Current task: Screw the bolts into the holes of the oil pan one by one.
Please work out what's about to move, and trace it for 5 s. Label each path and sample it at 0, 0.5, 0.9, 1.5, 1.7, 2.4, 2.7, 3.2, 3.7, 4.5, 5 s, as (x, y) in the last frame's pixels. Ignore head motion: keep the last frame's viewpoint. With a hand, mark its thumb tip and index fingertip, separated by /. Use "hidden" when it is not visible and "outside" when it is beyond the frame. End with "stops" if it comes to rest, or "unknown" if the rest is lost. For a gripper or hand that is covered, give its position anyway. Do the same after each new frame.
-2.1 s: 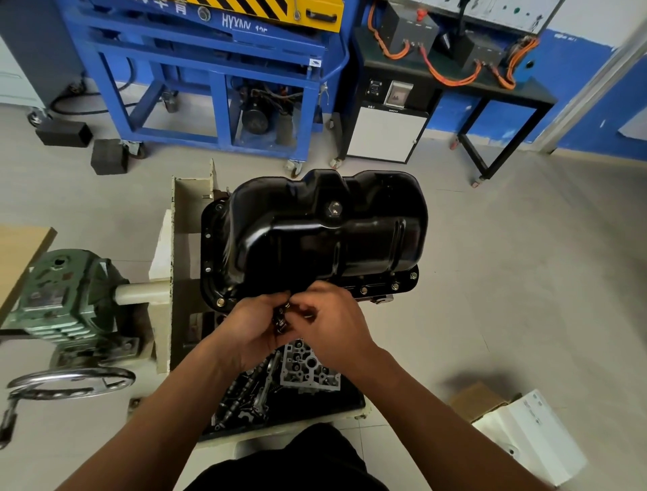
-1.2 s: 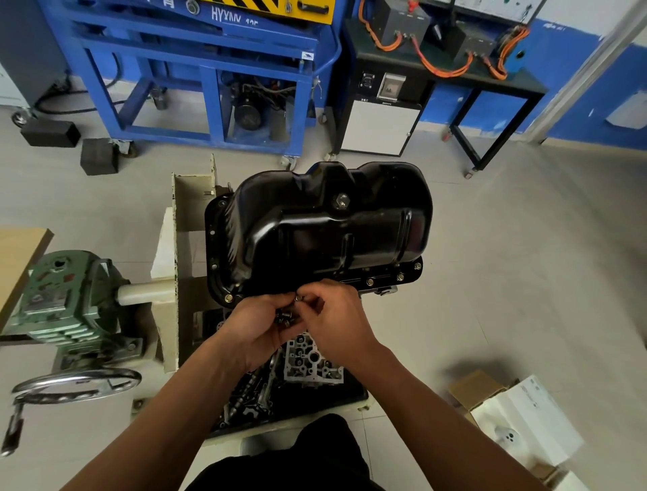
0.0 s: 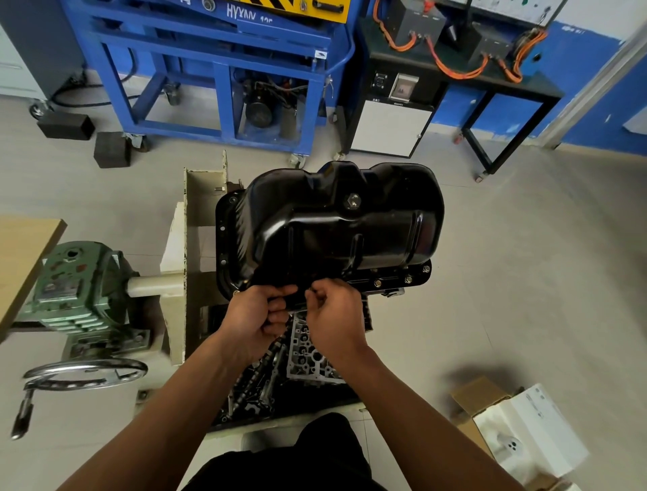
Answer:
handful of small bolts: hidden hidden hidden hidden hidden (270, 311) (271, 319) (271, 333) (255, 326) (226, 319) (226, 318)
small metal bolt: hidden hidden hidden hidden hidden hidden hidden hidden (290, 296) (270, 294) (269, 293)
left hand: (279, 293)/(296, 290) (280, 292)/(297, 290) (280, 292)/(297, 289) (282, 292)/(297, 290) (282, 290)/(297, 290) (283, 284)/(301, 294) (283, 282)/(312, 285) (276, 276)/(306, 293) (264, 295)/(286, 306) (245, 294)/(251, 295) (246, 294)/(250, 295)
right hand: (312, 289)/(313, 299) (301, 287)/(316, 304) (306, 289)/(311, 303) (304, 285)/(317, 306) (306, 289)/(316, 307) (304, 283)/(315, 302) (276, 304)/(272, 301) (272, 313)/(266, 310) (290, 294)/(290, 286) (265, 291)/(268, 295) (261, 291)/(270, 300)

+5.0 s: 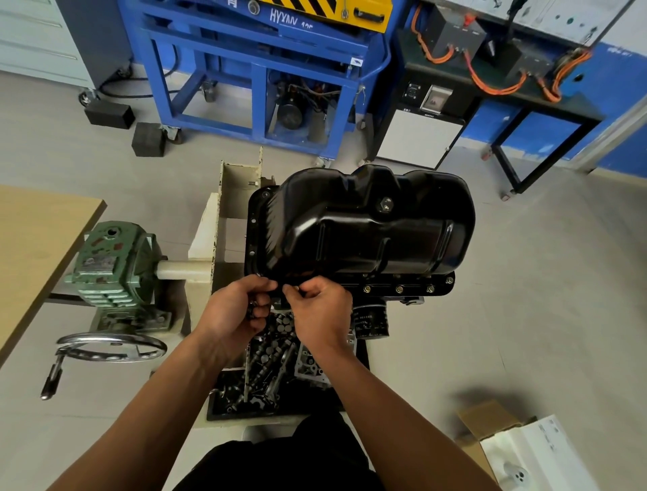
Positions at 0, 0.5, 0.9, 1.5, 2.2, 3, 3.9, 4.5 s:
handful of small bolts: (251, 307) (250, 305) (251, 305) (250, 304) (255, 297) (259, 268) (337, 118) (356, 131)
small metal bolt: (292, 288) (295, 288) (295, 289) (294, 289) (294, 287) (295, 278) (321, 236) hidden
left hand: (271, 286)/(276, 287) (271, 285)/(275, 288) (271, 284)/(274, 287) (270, 283)/(274, 286) (280, 275)/(279, 278) (278, 235)/(287, 244) (340, 82)/(368, 103) (362, 106)/(382, 114)
right hand: (285, 285)/(292, 295) (292, 288)/(293, 298) (288, 286)/(296, 300) (286, 286)/(297, 308) (285, 282)/(296, 301) (293, 272)/(300, 291) (339, 121)/(334, 112) (363, 133)/(359, 127)

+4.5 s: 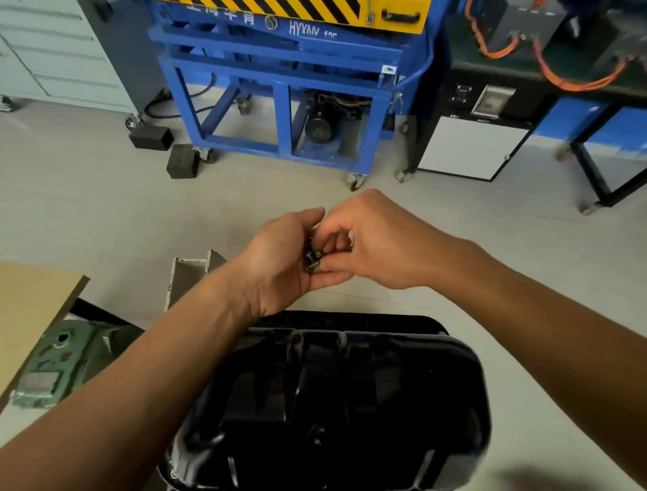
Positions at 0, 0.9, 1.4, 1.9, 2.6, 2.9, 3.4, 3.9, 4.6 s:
handful of small bolts: (310, 258) hidden hidden hidden hidden hidden hidden hidden (343, 271)
small metal bolt: hidden (378, 251) (383, 268) (414, 324) (412, 324) (414, 324) (412, 324) (410, 324) (416, 327)
left hand: (324, 218)/(350, 234) (370, 250)/(369, 262) (375, 263)/(377, 282) (352, 273)/(342, 286) (338, 279)/(329, 279) (340, 276)/(329, 280) (339, 276)/(331, 283) (344, 275)/(331, 288) (362, 262)/(381, 270)
right hand: (317, 267)/(313, 255) (377, 255)/(373, 245) (384, 271)/(381, 267) (414, 326)/(408, 325) (415, 325)/(413, 329) (411, 319)/(428, 325) (413, 326)/(404, 328) (411, 324)/(404, 327) (399, 286)/(402, 291)

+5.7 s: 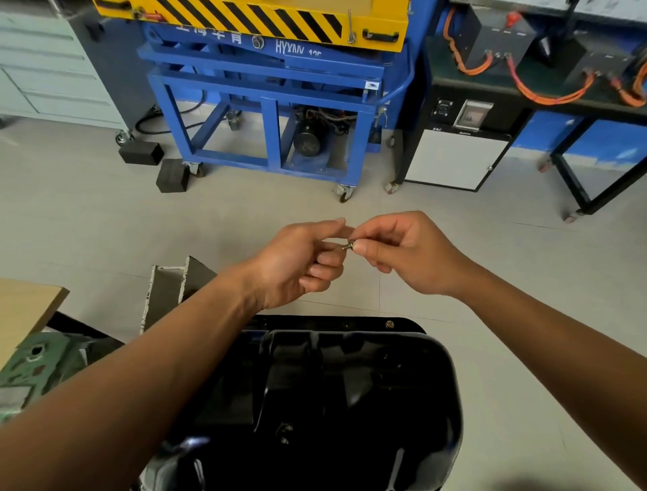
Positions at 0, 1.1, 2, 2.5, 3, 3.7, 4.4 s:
small metal bolt: (348, 245) (345, 322) (343, 321) hidden hidden hidden hidden
left hand: (344, 228)/(357, 241) (315, 217)/(318, 229) (317, 217)/(319, 231) (319, 216)/(322, 230) (320, 217)/(322, 231) (324, 226)/(327, 240) (319, 221)/(329, 229)
right hand: (355, 245)/(350, 244) (337, 321)/(351, 316) (338, 322)/(341, 317) (344, 316)/(349, 317) (347, 319)/(345, 317) (351, 315)/(356, 321) (345, 322)/(342, 319)

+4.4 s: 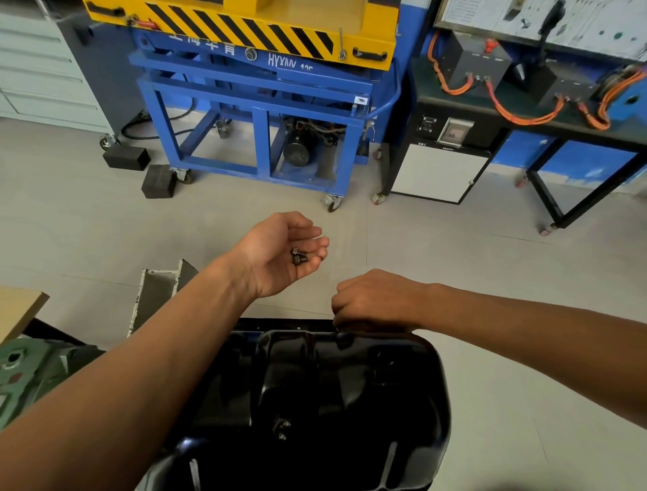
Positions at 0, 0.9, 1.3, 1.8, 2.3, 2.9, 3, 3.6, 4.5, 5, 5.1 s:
handful of small bolts: (298, 256) (289, 273) hidden hidden hidden hidden hidden hidden hidden hidden hidden
small metal bolt: hidden hidden (286, 278) (285, 270) (296, 327) (295, 325) (295, 326) hidden hidden hidden hidden
left hand: (313, 227)/(323, 234) (304, 215)/(317, 253) (310, 226)/(315, 267) (275, 213)/(296, 255) (259, 207)/(277, 235) (259, 209)/(274, 236) (260, 209)/(274, 236) (263, 210)/(273, 235) stops
right hand: (338, 325)/(334, 323) (293, 277)/(290, 268) (293, 280)/(290, 272) (290, 275)/(289, 273) (297, 320)/(299, 322) (299, 320)/(298, 321) (299, 321)/(297, 321) (298, 318)/(303, 320) (299, 322)/(298, 323) (295, 318)/(294, 316) (295, 315)/(295, 313)

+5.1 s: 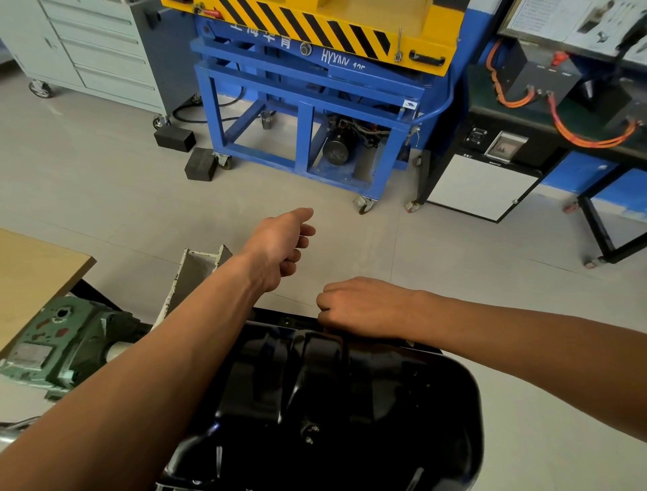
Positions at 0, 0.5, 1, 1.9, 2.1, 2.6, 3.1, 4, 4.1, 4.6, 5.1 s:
small metal bolt: hidden hidden hidden hidden (299, 266) (284, 319) (288, 319) (285, 318) stops
left hand: (309, 211)/(313, 234) (310, 212)/(314, 234) (313, 213)/(316, 237) (309, 213)/(332, 258) (304, 205)/(331, 246) (267, 208)/(283, 236) (273, 206)/(287, 232) (296, 234)/(299, 250) (289, 247)/(291, 255) stops
right hand: (325, 315)/(325, 313) (331, 313)/(331, 316) (331, 322)/(329, 325) (301, 280)/(299, 283) (302, 275)/(296, 263) (284, 320)/(277, 315) (288, 319)/(278, 317) (281, 321)/(289, 320) (281, 320)/(292, 320) (281, 314)/(307, 315) (275, 318)/(296, 316)

